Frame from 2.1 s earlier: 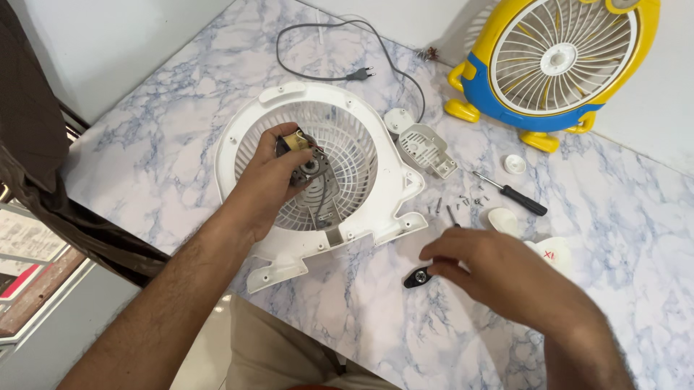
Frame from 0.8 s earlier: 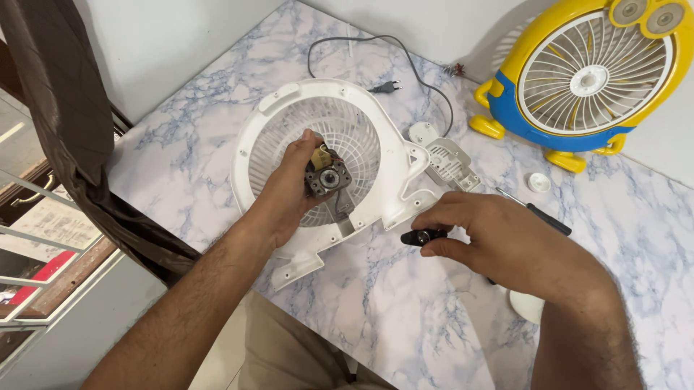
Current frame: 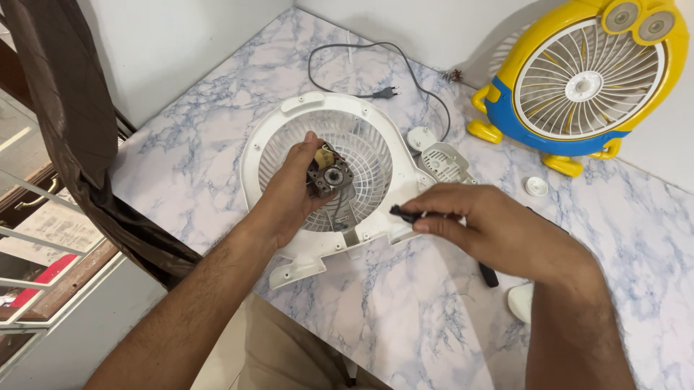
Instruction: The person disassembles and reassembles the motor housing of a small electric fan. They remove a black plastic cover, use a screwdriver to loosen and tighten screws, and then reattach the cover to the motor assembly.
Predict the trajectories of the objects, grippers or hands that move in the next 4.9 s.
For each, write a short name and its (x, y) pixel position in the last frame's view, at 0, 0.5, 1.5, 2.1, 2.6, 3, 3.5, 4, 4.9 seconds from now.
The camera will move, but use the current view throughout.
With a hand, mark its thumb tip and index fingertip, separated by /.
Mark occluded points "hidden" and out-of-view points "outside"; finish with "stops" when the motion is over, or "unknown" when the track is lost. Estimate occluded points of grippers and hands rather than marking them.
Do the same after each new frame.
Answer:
black oval motor cover: (410, 214) (379, 174) (364, 159) (353, 167) (352, 171) (344, 180) stops
left hand: (308, 136)/(327, 145) (308, 135)/(329, 146) (310, 137)/(334, 147) (315, 139)/(339, 151) (309, 136)/(340, 151) (309, 136)/(338, 150) (312, 139)/(338, 149) (333, 159)/(337, 151) (329, 155)/(335, 148)
right hand: (419, 231)/(403, 208) (391, 187)/(372, 169) (384, 166)/(361, 151) (366, 177)/(353, 165) (364, 175)/(353, 153) (366, 172)/(351, 165) (364, 173)/(353, 169) (362, 172)/(357, 168) (359, 165)/(360, 163)

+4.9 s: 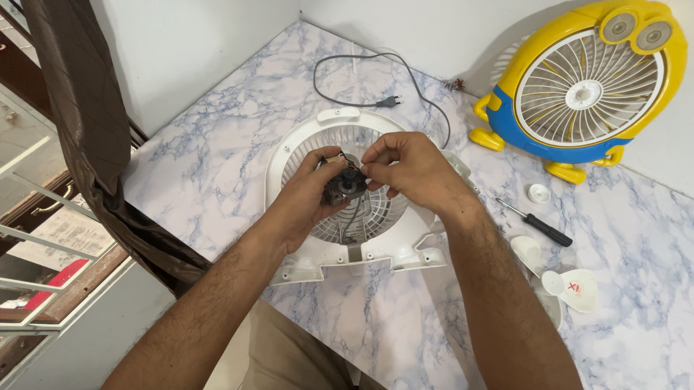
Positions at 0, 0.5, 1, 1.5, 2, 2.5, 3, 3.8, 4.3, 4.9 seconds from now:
left hand: (337, 161)/(343, 154) (340, 170)/(342, 151) (342, 163)/(344, 152) (342, 171)/(341, 149) (340, 175)/(341, 149) (339, 173)/(341, 147) (336, 174)/(338, 147) (338, 164)/(348, 156) (336, 154)/(346, 154) (331, 180)/(338, 147)
right hand: (366, 170)/(367, 168) (363, 169)/(366, 167) (363, 166)/(368, 163) (364, 169)/(365, 167) (370, 182)/(361, 173) (357, 187)/(359, 178) (357, 193)/(353, 169) (358, 202)/(359, 177) (351, 202)/(354, 172) (354, 196)/(359, 159)

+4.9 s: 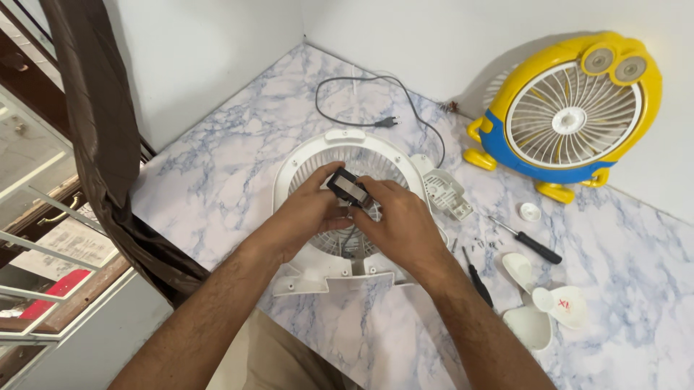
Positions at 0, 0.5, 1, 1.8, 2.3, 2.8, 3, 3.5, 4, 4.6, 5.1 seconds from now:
small fan motor with yellow coil: (349, 188) (356, 185) (359, 179) (361, 175) (358, 175) (359, 175) (358, 175) (358, 174) (353, 174) (353, 179) (349, 181)
black oval motor cover: (352, 202) (361, 201) (369, 187) (365, 185) (361, 186) (361, 188) (361, 187) (359, 187) (352, 189) (350, 192) (345, 194)
left hand: (334, 197)/(340, 166) (333, 189)/(345, 168) (343, 200)/(341, 165) (341, 185)/(334, 162) (346, 192)/(347, 171) (349, 194)/(336, 167) (348, 195)/(333, 173) (343, 192)/(351, 187) (339, 193)/(343, 187) (341, 190)/(341, 185) (336, 193)/(331, 184)
right hand: (355, 213)/(360, 178) (362, 203)/(358, 184) (375, 184)/(366, 182) (380, 178)/(363, 186) (373, 186)/(361, 190) (374, 188)/(362, 189) (375, 188)/(360, 187) (374, 190)/(362, 189) (364, 194)/(360, 185) (366, 206)/(375, 193) (386, 195)/(386, 176)

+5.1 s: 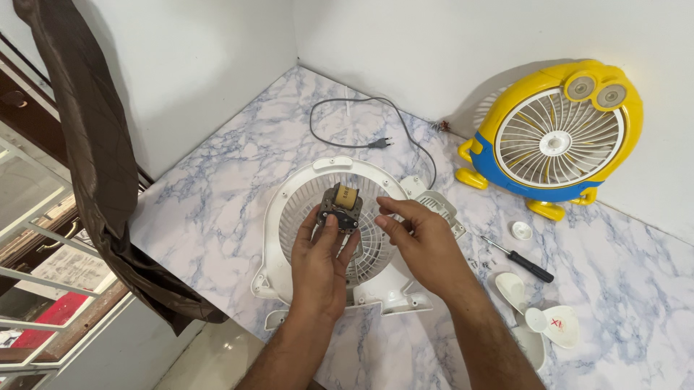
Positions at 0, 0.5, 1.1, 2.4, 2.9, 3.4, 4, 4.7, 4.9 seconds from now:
small fan motor with yellow coil: (343, 206) (345, 207) (353, 211) (359, 212) (349, 211) (346, 209) (347, 212) stops
black oval motor cover: (339, 219) (342, 221) (352, 225) (357, 226) (351, 224) (347, 222) (349, 225) stops
screwdriver with tapered black handle: (469, 294) (469, 294) (476, 305) (396, 234) (420, 207) (412, 211) (396, 211) (403, 214) (407, 209)
left hand: (330, 219)/(325, 208) (334, 222)/(332, 214) (342, 226)/(342, 216) (345, 227)/(346, 218) (340, 225)/(340, 218) (335, 225)/(331, 219) (338, 227)/(334, 220) stops
right hand: (380, 222)/(379, 201) (433, 226)/(426, 207) (467, 300)/(472, 278) (381, 241)/(377, 224) (410, 217)/(408, 194) (405, 224)/(408, 192) (393, 220)/(389, 190) (384, 218)/(407, 209) (393, 211)/(402, 169)

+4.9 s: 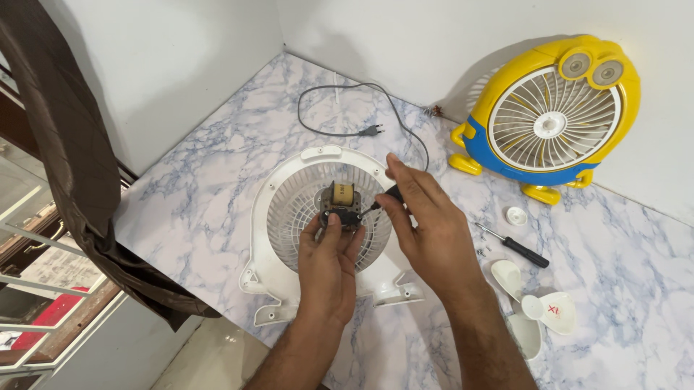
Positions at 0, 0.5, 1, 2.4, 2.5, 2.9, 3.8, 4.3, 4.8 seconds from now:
screwdriver with tapered black handle: (387, 197) (382, 201) (383, 199) (376, 204) (377, 204) (385, 207) (374, 191) stops
left hand: (333, 218)/(327, 211) (333, 220)/(329, 213) (335, 220)/(331, 213) (337, 220)/(334, 212) (337, 221)/(333, 213) (337, 221)/(332, 213) (342, 220)/(333, 208) (345, 219)/(336, 202) (354, 225)/(340, 203)
right hand: (380, 200)/(388, 156) (371, 213)/(374, 175) (370, 210)/(376, 182) (374, 217)/(365, 186) (371, 215)/(366, 184) (363, 215)/(376, 193) (370, 200)/(371, 160) (369, 202)/(367, 166) (373, 202)/(368, 173)

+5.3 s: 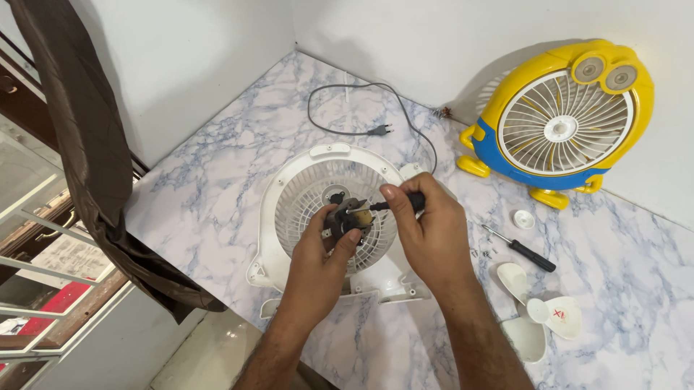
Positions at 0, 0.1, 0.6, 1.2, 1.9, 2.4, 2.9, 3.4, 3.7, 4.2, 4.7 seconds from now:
small fan motor with yellow coil: (350, 218) (350, 218) (349, 220) (349, 222) (349, 224) (349, 221) (351, 223) (352, 225) (350, 224) (339, 225) (339, 228)
black oval motor cover: (343, 225) (343, 226) (341, 227) (341, 229) (341, 231) (341, 229) (342, 231) (344, 234) (340, 233) (329, 232) (329, 235)
screwdriver with tapered black handle: (390, 204) (390, 203) (387, 205) (386, 205) (382, 200) (382, 195) (387, 195) (393, 197) (396, 200) (379, 206) (379, 212)
left hand: (357, 230)/(341, 205) (355, 235)/(341, 210) (355, 234)/(338, 209) (356, 237)/(346, 212) (359, 239)/(348, 213) (359, 238)/(347, 211) (361, 240)/(349, 210) (362, 243)/(354, 213) (360, 241)/(349, 212) (346, 236)/(337, 207) (344, 240)/(337, 210)
right hand: (389, 192)/(402, 199) (402, 194)/(398, 176) (401, 203)/(389, 167) (393, 207)/(386, 165) (381, 207)/(381, 169) (384, 204)/(386, 164) (381, 204)/(388, 168) (386, 202)/(392, 183) (384, 206)/(398, 179) (384, 214)/(380, 198) (377, 218)/(382, 206)

